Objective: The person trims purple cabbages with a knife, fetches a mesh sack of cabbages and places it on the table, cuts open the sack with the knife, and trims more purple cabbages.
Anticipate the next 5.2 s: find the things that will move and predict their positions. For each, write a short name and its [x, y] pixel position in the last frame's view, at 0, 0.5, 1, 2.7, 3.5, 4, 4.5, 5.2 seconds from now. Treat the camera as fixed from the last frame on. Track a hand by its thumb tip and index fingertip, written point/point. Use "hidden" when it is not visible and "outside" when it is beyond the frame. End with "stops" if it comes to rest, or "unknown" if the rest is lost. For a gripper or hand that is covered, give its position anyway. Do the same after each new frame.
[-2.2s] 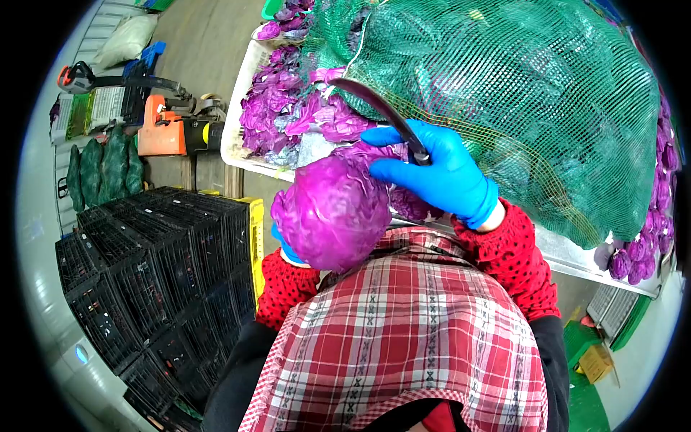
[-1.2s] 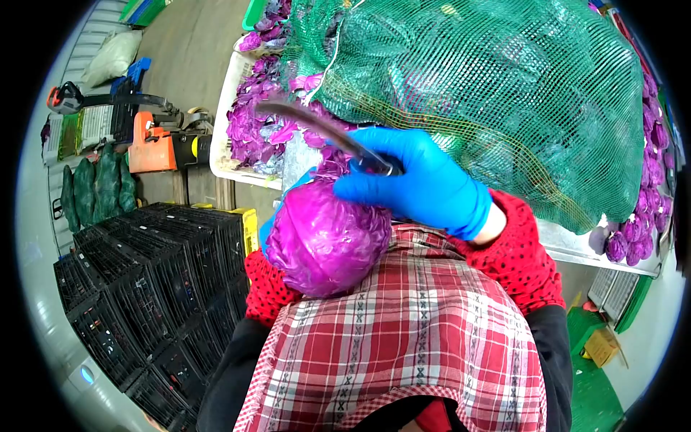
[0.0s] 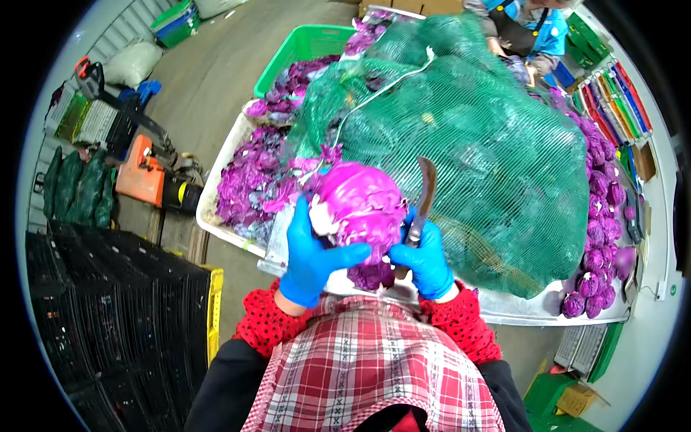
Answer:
curved knife with wooden handle: [420, 214] [417, 237] [535, 296] [525, 284] [535, 272] [542, 264] stops
large bright purple cabbage: [358, 211] [379, 225] [498, 269] [562, 303] hidden hidden hidden hidden
trimmed purple cabbage: hidden hidden hidden [567, 188] [609, 233] hidden hidden hidden
left hand: [370, 252]/[332, 183] [388, 275]/[347, 189] [493, 327]/[519, 248] [568, 181]/[561, 185] [610, 228]/[607, 224] unknown
right hand: [387, 247]/[387, 205] [432, 215]/[396, 203] [558, 303]/[541, 266] [544, 261]/[547, 256] [599, 270]/[601, 258] unknown

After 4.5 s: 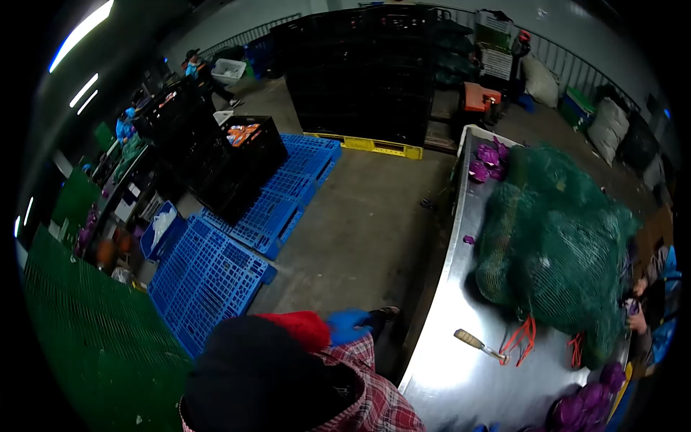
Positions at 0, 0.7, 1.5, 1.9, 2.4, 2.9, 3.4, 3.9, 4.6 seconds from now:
curved knife with wooden handle: [479, 345] [479, 345] [485, 333] [499, 378] [518, 293] [558, 188] [565, 147] [570, 138] [561, 175]
green mesh sack of cabbages: [545, 248] [545, 248] [545, 248] [545, 248] [545, 248] [543, 232] stops
left hand: [371, 331]/[370, 319] [303, 290]/[295, 301] [462, 248]/[468, 238] [461, 212]/[466, 213] [506, 133]/[507, 129] [546, 148]/[543, 147] stops
right hand: [478, 427]/[489, 428] [440, 347]/[441, 347] [468, 321]/[495, 327] [495, 372]/[499, 371] [532, 258]/[530, 268] [542, 148]/[526, 145] [563, 142]/[563, 135] [569, 127]/[566, 119] [563, 158]/[562, 150]

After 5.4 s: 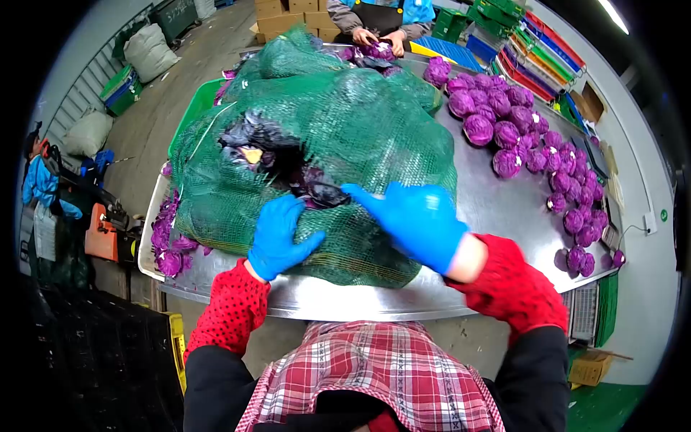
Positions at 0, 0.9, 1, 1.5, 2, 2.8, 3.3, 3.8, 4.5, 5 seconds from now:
curved knife with wooden handle: [341, 190] [403, 211] [409, 213] [434, 222] [347, 212] [230, 199] [263, 209] [296, 203] [246, 203] [256, 212]
green mesh sack of cabbages: [318, 173] [318, 190] [315, 190] [312, 175] [300, 166] [310, 172] [313, 182] [313, 185] [318, 182] [318, 182]
left hand: [314, 226]/[304, 208] [395, 298]/[371, 301] [394, 299]/[370, 302] [274, 245]/[257, 232] [238, 244]/[232, 235] [210, 264]/[203, 254] [187, 242]/[184, 219] [216, 251]/[214, 226] [167, 193]/[161, 176] [202, 206]/[198, 164]
right hand: [385, 211]/[345, 185] [480, 262]/[458, 252] [476, 263]/[456, 253] [455, 244]/[440, 221] [225, 142]/[207, 140] [247, 224]/[236, 194] [269, 234]/[268, 208] [289, 217]/[297, 200] [238, 231]/[246, 214] [238, 230]/[254, 229]

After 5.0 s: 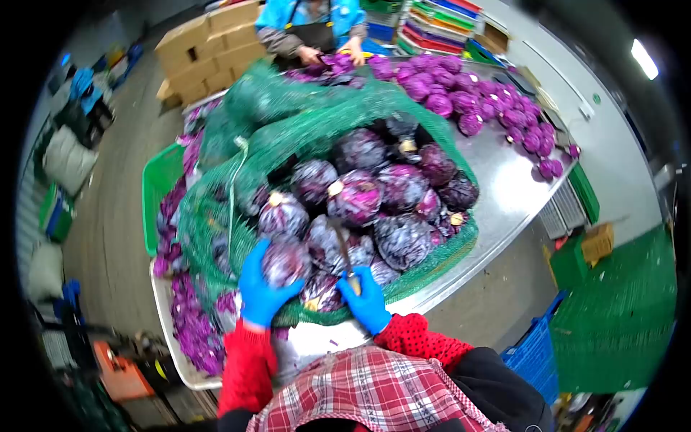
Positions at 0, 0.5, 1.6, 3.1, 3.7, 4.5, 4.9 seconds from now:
curved knife with wooden handle: [345, 257] [243, 287] [253, 341] [242, 343] [212, 305] [228, 314] [228, 328]
small purple cabbage: [285, 262] [232, 307] [243, 342] [248, 350] [244, 349] [237, 350] [235, 345]
left hand: [301, 281]/[266, 241] [214, 313]/[217, 306] [257, 358]/[217, 331] [252, 354]/[231, 338] [249, 366]/[222, 346] [254, 364]/[214, 343] [248, 351]/[216, 341]
right hand: [340, 283]/[350, 274] [254, 315]/[252, 288] [272, 352]/[267, 342] [252, 349]/[246, 331] [216, 317]/[218, 299] [229, 329]/[241, 328] [234, 334]/[231, 322]

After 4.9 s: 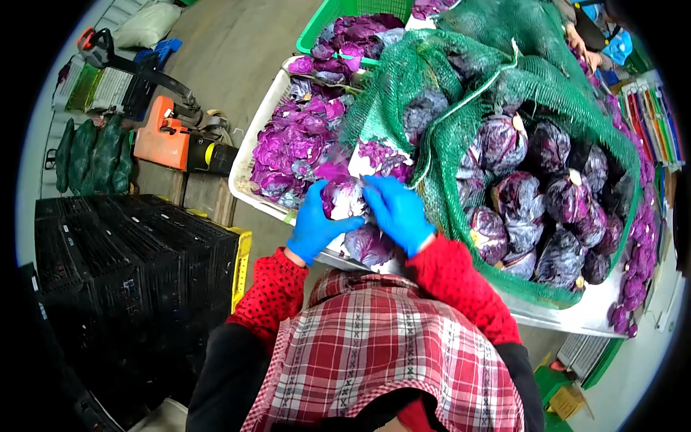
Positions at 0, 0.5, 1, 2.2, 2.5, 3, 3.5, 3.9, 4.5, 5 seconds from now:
curved knife with wooden handle: [362, 181] [358, 196] [378, 158] [353, 192] [354, 209] [397, 148] [372, 173] [375, 175] [352, 209] [391, 171]
small purple cabbage: [344, 202] [352, 194] [353, 192] [348, 221] [346, 228] [340, 215] [335, 202] [334, 204] [347, 234] [347, 233]
left hand: [358, 220]/[326, 181] [362, 220]/[339, 172] [368, 204]/[347, 178] [354, 215]/[342, 205] [356, 227]/[341, 210] [345, 223]/[318, 192] [355, 225]/[310, 185] [347, 221]/[312, 183] [354, 248]/[349, 196] [350, 260]/[341, 190]
right hand: [365, 194]/[369, 178] [365, 212]/[379, 185] [376, 168]/[378, 177] [363, 215]/[367, 190] [364, 233]/[367, 204] [384, 173]/[394, 166] [366, 212]/[373, 199] [365, 220]/[370, 197] [377, 226]/[375, 206] [388, 209]/[391, 196]

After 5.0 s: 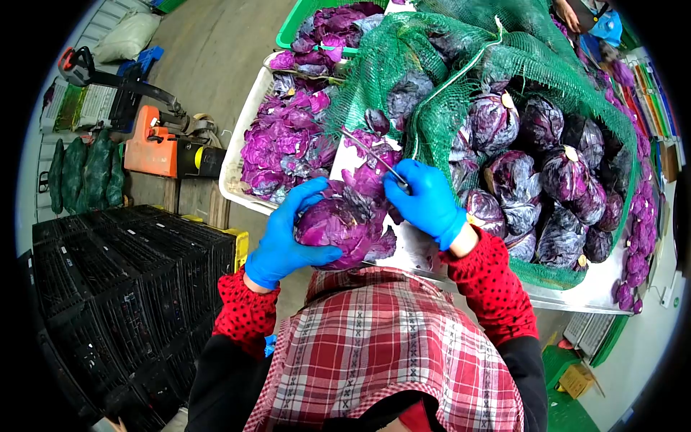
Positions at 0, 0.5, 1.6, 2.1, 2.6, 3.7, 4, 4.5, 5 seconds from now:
curved knife with wooden handle: [377, 159] [328, 234] [353, 137] [367, 130] [364, 172] hidden hidden [368, 156] [372, 155]
small purple cabbage: [335, 227] [334, 226] [310, 236] [319, 235] [323, 198] [339, 198] [339, 195] stops
left hand: [341, 255]/[326, 182] [347, 259]/[331, 180] [323, 252]/[294, 185] [334, 254]/[305, 185] [305, 195]/[314, 175] [367, 217]/[319, 182] [361, 211]/[316, 177] [363, 208]/[315, 175] [359, 200]/[313, 169]
right hand: [377, 198]/[379, 184] [362, 233]/[361, 209] [353, 172]/[351, 169] [359, 153]/[358, 150] [361, 166]/[353, 176] [352, 184]/[356, 201] [354, 182]/[359, 198] [364, 176]/[366, 182] [367, 173]/[370, 175]

